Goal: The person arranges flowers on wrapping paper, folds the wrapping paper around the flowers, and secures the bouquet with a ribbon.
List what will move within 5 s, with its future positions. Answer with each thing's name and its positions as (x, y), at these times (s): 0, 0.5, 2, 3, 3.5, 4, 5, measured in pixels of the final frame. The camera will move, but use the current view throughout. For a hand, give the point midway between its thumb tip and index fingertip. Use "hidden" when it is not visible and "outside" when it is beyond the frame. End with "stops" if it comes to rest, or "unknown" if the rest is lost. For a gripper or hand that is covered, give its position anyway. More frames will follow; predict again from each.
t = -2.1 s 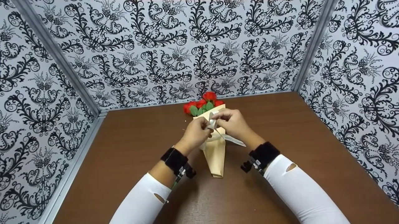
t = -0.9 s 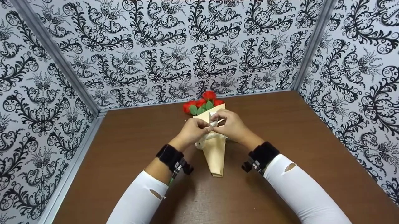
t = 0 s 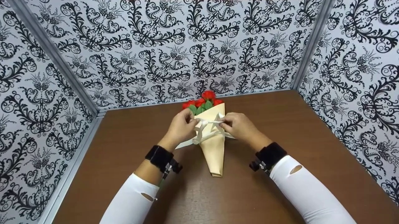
white ribbon: (209, 131) (210, 132) (210, 142) (212, 146) stops
left hand: (198, 123) (187, 130) (145, 135) (136, 156) (129, 154) (134, 157) (188, 154)
right hand: (221, 126) (237, 133) (257, 143) (268, 148) (272, 151) (272, 151) (251, 149)

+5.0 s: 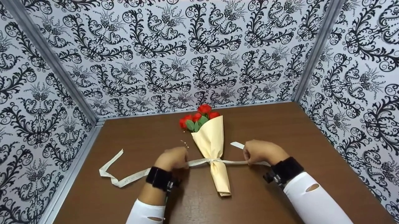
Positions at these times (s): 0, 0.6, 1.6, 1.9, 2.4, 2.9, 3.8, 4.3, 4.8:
left hand: (186, 168) (177, 165) (166, 154) (171, 148) (187, 139) (189, 141) (197, 150) (198, 145) (203, 146)
right hand: (251, 165) (250, 163) (251, 154) (253, 151) (258, 145) (254, 128) (182, 113) (205, 138) (204, 145)

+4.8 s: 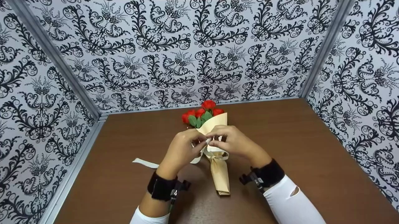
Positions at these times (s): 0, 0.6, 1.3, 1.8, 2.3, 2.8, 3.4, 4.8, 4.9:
white ribbon: (215, 155) (214, 154) (213, 154) (211, 152) (216, 150) (213, 154) (214, 154) (200, 161) (199, 160)
left hand: (207, 144) (198, 148) (189, 149) (203, 153) (221, 173) (208, 150) (213, 146) (206, 146) (206, 146)
right hand: (208, 142) (209, 143) (212, 141) (214, 139) (214, 140) (214, 142) (213, 141) (206, 171) (203, 174)

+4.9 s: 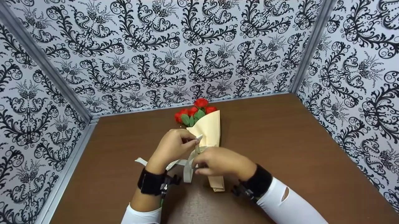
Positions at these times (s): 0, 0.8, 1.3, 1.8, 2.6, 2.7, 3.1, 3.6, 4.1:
white ribbon: (193, 158) (202, 152) (201, 158) (205, 154) (206, 154) stops
right hand: (197, 172) (195, 180) (212, 163) (218, 156) (217, 153) (217, 152) (213, 149) stops

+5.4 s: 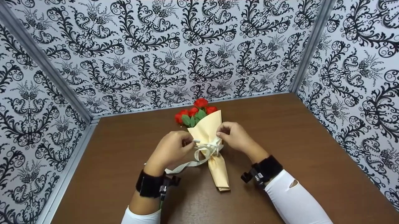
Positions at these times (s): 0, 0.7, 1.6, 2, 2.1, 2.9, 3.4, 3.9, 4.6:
left hand: (194, 146) (186, 149) (184, 152) (181, 154) (181, 156) (177, 162) (177, 163) (177, 163) (178, 157)
right hand: (218, 136) (228, 137) (243, 138) (249, 139) (251, 140) (262, 149) stops

